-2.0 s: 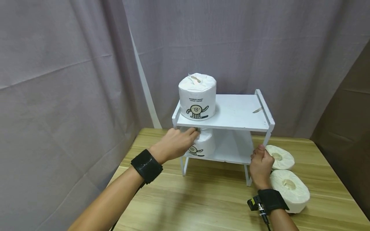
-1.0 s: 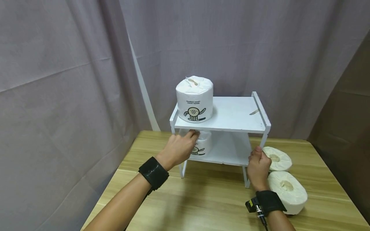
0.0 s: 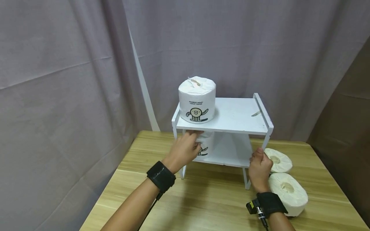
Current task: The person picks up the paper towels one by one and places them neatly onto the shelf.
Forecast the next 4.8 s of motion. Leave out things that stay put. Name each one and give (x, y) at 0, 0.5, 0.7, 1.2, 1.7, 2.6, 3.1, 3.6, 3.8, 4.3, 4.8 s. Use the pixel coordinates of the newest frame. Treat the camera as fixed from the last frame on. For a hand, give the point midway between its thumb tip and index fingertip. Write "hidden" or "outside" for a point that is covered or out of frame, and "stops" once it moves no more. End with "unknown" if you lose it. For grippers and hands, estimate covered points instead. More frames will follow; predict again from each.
cream paper roll with blue and yellow label: (287, 194) (287, 194) (287, 194) (287, 194) (287, 194) (287, 194) (287, 194) (287, 194) (287, 194) (287, 194) (280, 193)
left hand: (207, 136) (203, 143) (198, 143) (191, 147) (185, 140) (183, 143) stops
right hand: (261, 152) (262, 152) (261, 153) (261, 153) (262, 154) (261, 155) (263, 153) (278, 155) (283, 165) (282, 186) (286, 197)

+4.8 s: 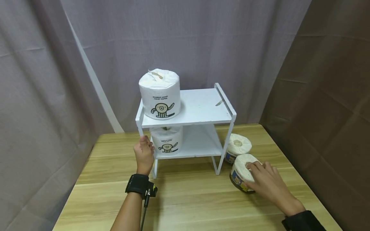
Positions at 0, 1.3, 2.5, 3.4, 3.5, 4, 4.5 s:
cream paper roll with blue and yellow label: (246, 173) (246, 173) (245, 175) (238, 173) (237, 173) (227, 169) (218, 161)
right hand: (251, 175) (255, 179) (254, 182) (248, 180) (247, 180) (242, 174) (232, 167)

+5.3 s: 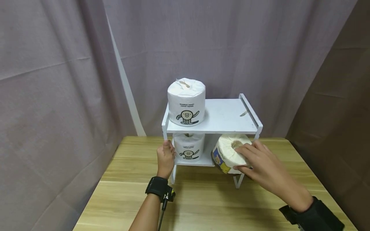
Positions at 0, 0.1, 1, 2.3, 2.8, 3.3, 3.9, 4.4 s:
cream paper roll with blue and yellow label: (231, 154) (230, 153) (223, 149) stops
right hand: (240, 159) (238, 157) (230, 150) (233, 146) (236, 143) (236, 150) (236, 152) (232, 149)

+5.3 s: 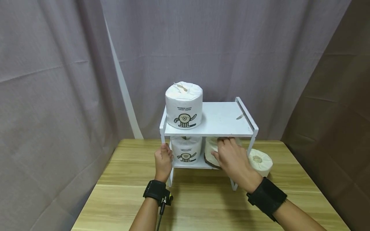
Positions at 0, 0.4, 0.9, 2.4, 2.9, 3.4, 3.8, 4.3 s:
right hand: (223, 150) (225, 149) (233, 149) (233, 149) (230, 148) (225, 148) (221, 146) (220, 145)

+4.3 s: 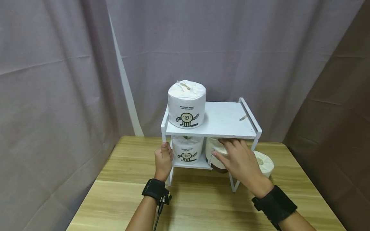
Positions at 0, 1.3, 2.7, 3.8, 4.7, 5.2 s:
right hand: (222, 146) (234, 150) (232, 150) (231, 149) (236, 147) (238, 147)

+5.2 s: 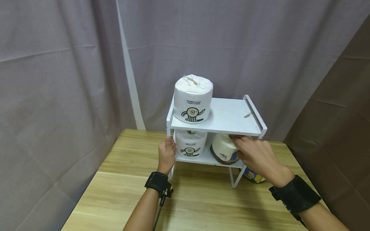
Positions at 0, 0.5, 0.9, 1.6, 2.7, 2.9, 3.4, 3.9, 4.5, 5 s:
right hand: (242, 144) (241, 146) (238, 148) (231, 146) (234, 146) (237, 147) (248, 146) (264, 148) (270, 147) (269, 151)

